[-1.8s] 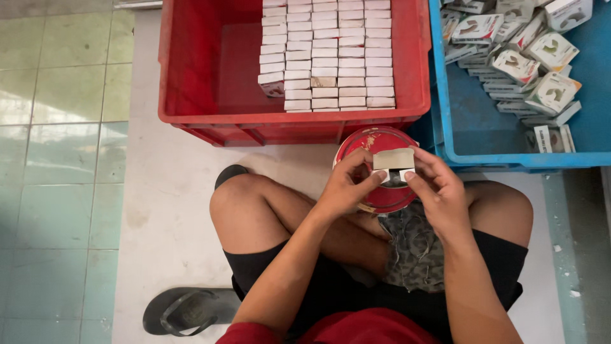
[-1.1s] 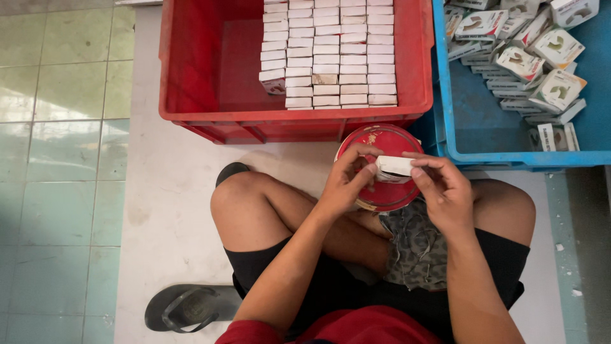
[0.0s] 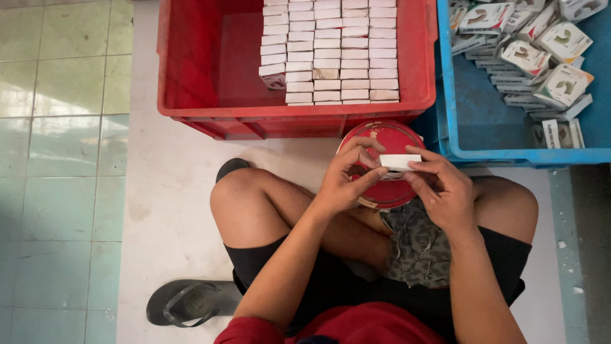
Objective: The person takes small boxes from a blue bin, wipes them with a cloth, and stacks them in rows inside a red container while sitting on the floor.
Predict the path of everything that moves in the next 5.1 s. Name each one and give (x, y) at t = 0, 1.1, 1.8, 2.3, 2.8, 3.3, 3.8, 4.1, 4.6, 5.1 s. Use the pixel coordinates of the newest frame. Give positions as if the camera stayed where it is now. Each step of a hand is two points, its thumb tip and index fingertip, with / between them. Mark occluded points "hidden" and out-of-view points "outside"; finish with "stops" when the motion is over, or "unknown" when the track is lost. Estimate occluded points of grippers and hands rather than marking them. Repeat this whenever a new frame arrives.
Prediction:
left hand: (385, 169)/(377, 168) (384, 166)/(388, 155) (398, 190)/(385, 131) (390, 181)/(386, 135) (386, 173)/(381, 132) (388, 165)/(378, 156) (374, 148)/(381, 148) (376, 150)/(374, 125) (375, 151)/(376, 134) (383, 163)/(382, 139)
right hand: (404, 173)/(406, 166) (404, 169)/(410, 150) (415, 157)/(425, 133) (418, 156)/(421, 133) (417, 157)/(427, 133) (412, 160)/(428, 139) (413, 158)/(423, 139) (410, 159)/(421, 137) (406, 163)/(415, 139) (398, 160)/(412, 138)

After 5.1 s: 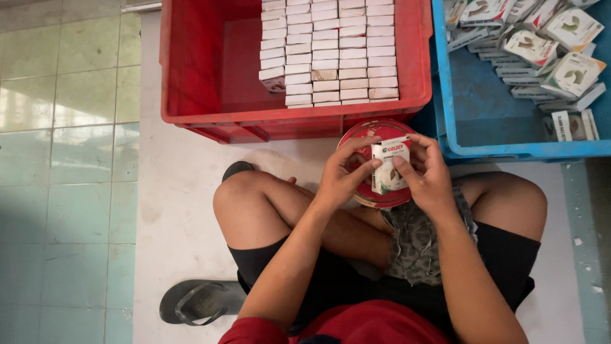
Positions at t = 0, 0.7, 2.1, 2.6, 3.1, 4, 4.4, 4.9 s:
small white Golden cardboard box: (390, 165) (328, 145) (271, 89) (270, 91) (272, 91) (274, 103) (275, 108) (275, 108)
left hand: (378, 162)/(377, 138) (320, 152)/(319, 123) (267, 94)/(266, 96) (265, 91)/(258, 105) (272, 100)/(264, 102) (285, 80)/(287, 58) (397, 174)/(399, 166) (404, 211)/(412, 190)
right hand: (394, 159)/(408, 136) (338, 153)/(338, 121) (282, 93)/(283, 84) (280, 93)/(278, 65) (285, 92)/(283, 63) (290, 85)/(285, 51) (394, 171)/(393, 144) (404, 213)/(405, 185)

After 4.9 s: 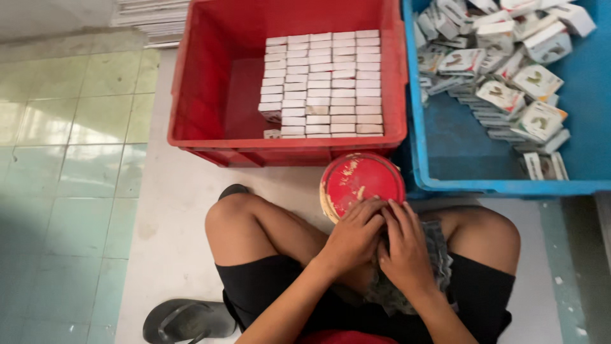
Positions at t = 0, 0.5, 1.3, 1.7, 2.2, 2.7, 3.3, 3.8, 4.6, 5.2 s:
small white Golden cardboard box: (272, 134) (272, 134) (270, 128) (270, 125) (274, 122) (275, 129) (275, 121) stops
left hand: (380, 233)/(388, 214) (278, 154)/(278, 145) (266, 155)/(269, 152) (258, 125)/(260, 130) (268, 123)/(265, 127) (264, 128)/(262, 127) (265, 115)/(262, 126) (269, 125)/(267, 104) stops
right hand: (382, 236)/(383, 209) (308, 156)/(300, 141) (273, 148)/(275, 142) (275, 128)/(278, 119) (272, 113)/(284, 105) (282, 122)/(286, 110) (281, 123)/(277, 106) (279, 117)/(279, 103) (285, 122)/(280, 103) (284, 124)/(280, 103)

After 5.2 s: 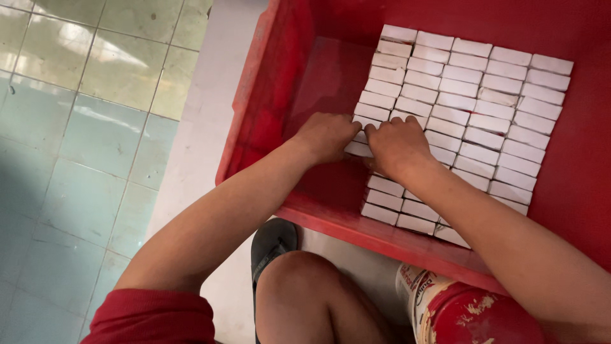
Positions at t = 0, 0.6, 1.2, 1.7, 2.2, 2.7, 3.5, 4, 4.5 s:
small white Golden cardboard box: (359, 150) (360, 152) (357, 150) (350, 153) (349, 156) (342, 166) (336, 169) (358, 158) (359, 152)
left hand: (346, 157)/(353, 132) (345, 160)/(361, 119) (347, 158)/(354, 130) (341, 154)/(334, 144) (339, 160)/(338, 134) (325, 161)/(336, 114) (347, 170)/(336, 158) (351, 168)/(356, 144) (345, 149)/(344, 139)
right hand: (371, 164)/(373, 130) (381, 158)/(378, 122) (366, 165)/(372, 139) (361, 166)/(370, 143) (369, 152)/(367, 134) (362, 158)/(347, 150) (365, 150)/(358, 129) (374, 159)/(367, 130) (373, 165)/(374, 124)

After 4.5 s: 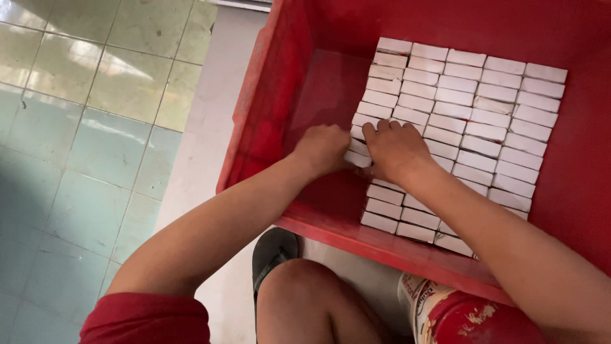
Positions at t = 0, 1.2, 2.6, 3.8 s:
left hand: (344, 157)/(343, 147) (349, 163)/(346, 138) outside outside
right hand: (372, 173)/(372, 132) (382, 169)/(379, 137) outside outside

